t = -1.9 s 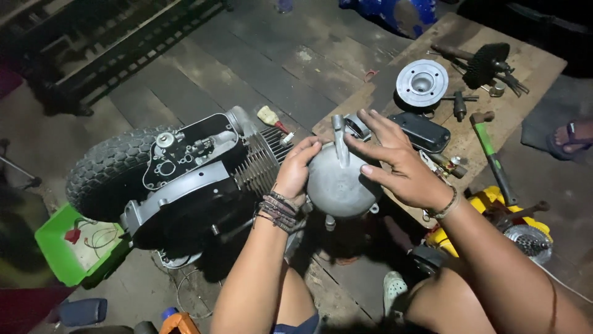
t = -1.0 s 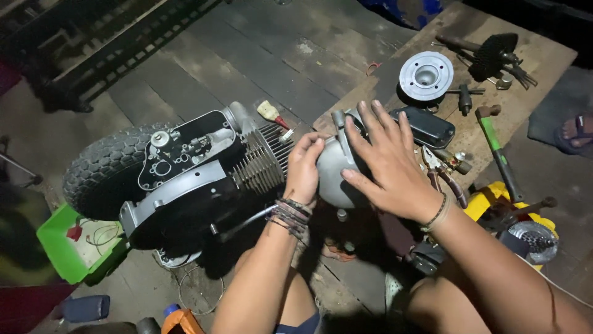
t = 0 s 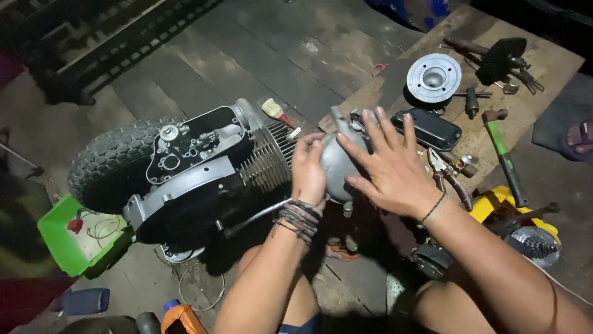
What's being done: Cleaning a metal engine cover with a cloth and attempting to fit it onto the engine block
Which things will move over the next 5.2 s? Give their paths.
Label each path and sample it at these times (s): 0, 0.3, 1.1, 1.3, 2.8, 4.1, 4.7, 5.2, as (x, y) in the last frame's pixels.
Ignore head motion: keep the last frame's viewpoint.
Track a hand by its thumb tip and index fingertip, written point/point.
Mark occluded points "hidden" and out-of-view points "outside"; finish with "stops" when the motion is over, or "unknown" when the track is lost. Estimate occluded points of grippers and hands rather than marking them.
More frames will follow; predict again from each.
left hand: (315, 143)/(320, 135) (312, 144)/(315, 134) (313, 142)/(323, 141) (303, 144)/(314, 142) (314, 145)/(325, 148) (303, 145)/(317, 149) (317, 146)/(330, 153) (321, 144)/(336, 151)
right hand: (346, 180)/(339, 136) (344, 178)/(337, 136) (333, 170)/(345, 122) (337, 185)/(345, 128) (338, 184)/(335, 135) (339, 174)/(345, 123) (344, 172)/(354, 116) (344, 175)/(341, 128)

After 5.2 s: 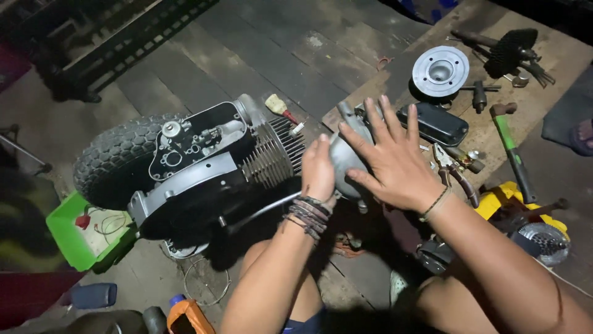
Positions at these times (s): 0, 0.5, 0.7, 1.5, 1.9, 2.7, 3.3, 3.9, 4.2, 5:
round gray metal engine cover: (350, 163) (333, 155) (348, 164) (344, 161) (347, 165) (343, 162) (330, 153) (348, 163) (339, 157) (335, 159)
left hand: (322, 139)/(337, 146) (302, 137)/(317, 135) (320, 141)/(334, 146) (318, 136)/(332, 140) (324, 138)/(333, 144) (321, 139)/(334, 146) (305, 133)/(318, 140) (323, 141)/(335, 147) (314, 136)/(329, 140) (310, 137)/(326, 141)
right hand: (345, 170)/(342, 123) (348, 173)/(338, 133) (346, 163)/(342, 120) (347, 160)/(347, 114) (349, 158)/(351, 120) (344, 173)/(338, 125) (347, 174)/(333, 136) (345, 170)/(337, 127) stops

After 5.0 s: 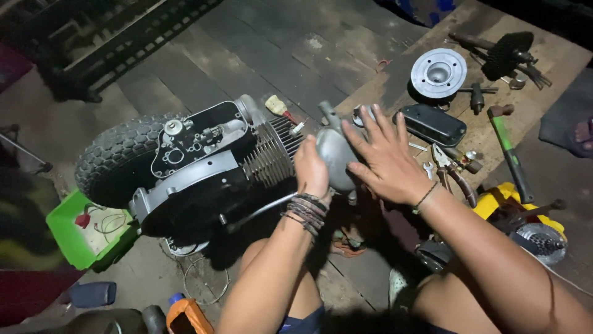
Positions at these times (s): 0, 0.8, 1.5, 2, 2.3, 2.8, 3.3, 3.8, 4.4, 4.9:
round gray metal engine cover: (336, 158) (340, 158) (329, 150) (327, 150) (340, 159) (332, 152) (332, 153) (344, 162) (335, 154) (336, 153)
left hand: (313, 136)/(328, 141) (317, 135)/(327, 133) (302, 130)/(314, 132) (300, 131)/(316, 133) (319, 133)/(333, 137) (307, 134)/(323, 140) (305, 136)/(321, 141) (323, 141)/(340, 147) (309, 136)/(327, 142) (307, 135)/(323, 140)
right hand: (347, 165)/(342, 125) (358, 156)/(350, 119) (342, 176)/(342, 125) (345, 174)/(335, 131) (347, 170)/(336, 131) (346, 169)/(334, 134) (345, 172)/(337, 131) (350, 167)/(342, 125) (345, 172)/(334, 134) (352, 167)/(342, 129)

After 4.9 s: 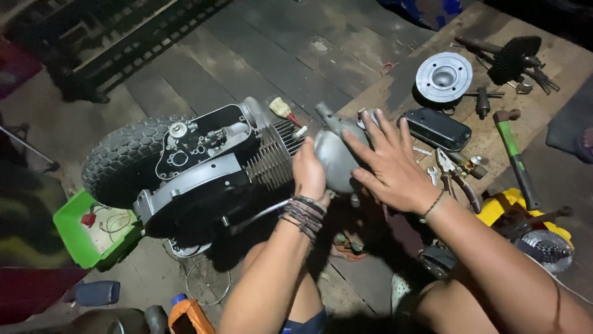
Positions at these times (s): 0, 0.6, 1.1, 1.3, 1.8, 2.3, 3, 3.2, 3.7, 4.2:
round gray metal engine cover: (337, 158) (339, 162) (333, 159) (339, 162) (338, 161) (343, 161) (341, 162) (346, 167) (337, 161) (350, 174)
left hand: (309, 139)/(325, 144) (318, 137)/(328, 144) (307, 142)/(318, 144) (313, 144)/(327, 146) (309, 145)/(328, 152) (317, 146)/(336, 157) (316, 144)/(330, 157) (323, 147)/(338, 154) (306, 143)/(325, 147) (324, 148)/(340, 158)
right hand: (353, 171)/(344, 134) (350, 171)/(350, 125) (354, 183)/(349, 134) (354, 171)/(351, 125) (340, 175)/(347, 120) (342, 175)/(342, 125) (344, 175)/(342, 124) (344, 169)/(344, 117) (355, 165)/(348, 126) (348, 166)/(354, 115)

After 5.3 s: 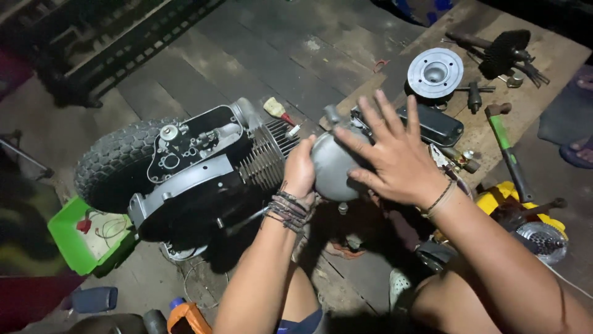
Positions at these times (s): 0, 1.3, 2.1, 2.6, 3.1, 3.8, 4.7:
round gray metal engine cover: (337, 165) (341, 180) (335, 155) (334, 154) (341, 156) (344, 154) (375, 155)
left hand: (307, 140)/(323, 150) (315, 145)/(322, 162) (319, 136)/(323, 157) (323, 139)/(319, 152) (333, 144)/(327, 152) (331, 139)/(329, 151) (353, 128)/(364, 144)
right hand: (347, 171)/(337, 129) (364, 180)/(351, 130) (391, 139)/(363, 117) (344, 170)/(351, 119) (362, 172)/(357, 121) (360, 158)/(352, 120) (389, 179)/(396, 125)

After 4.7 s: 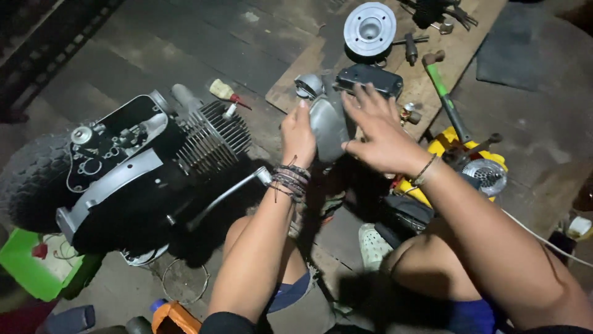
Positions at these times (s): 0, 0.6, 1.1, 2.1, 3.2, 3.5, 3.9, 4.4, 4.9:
round gray metal engine cover: (328, 128) (433, 125) (383, 101) (283, 124) (288, 125) (299, 131) (291, 124) (283, 123) (282, 130)
left hand: (302, 104)/(316, 119) (408, 101)/(418, 110) (363, 87)/(371, 94) (253, 111)/(274, 112) (256, 114)/(276, 122) (275, 114)/(289, 130) (262, 109)/(280, 122) (247, 113)/(269, 122) (247, 119)/(271, 123)
right hand: (344, 149)/(343, 94) (452, 156)/(465, 97) (388, 146)/(404, 91) (321, 160)/(296, 111) (328, 140)/(283, 102) (332, 138)/(288, 100) (328, 135)/(281, 97) (320, 142)/(282, 105) (318, 147)/(278, 110)

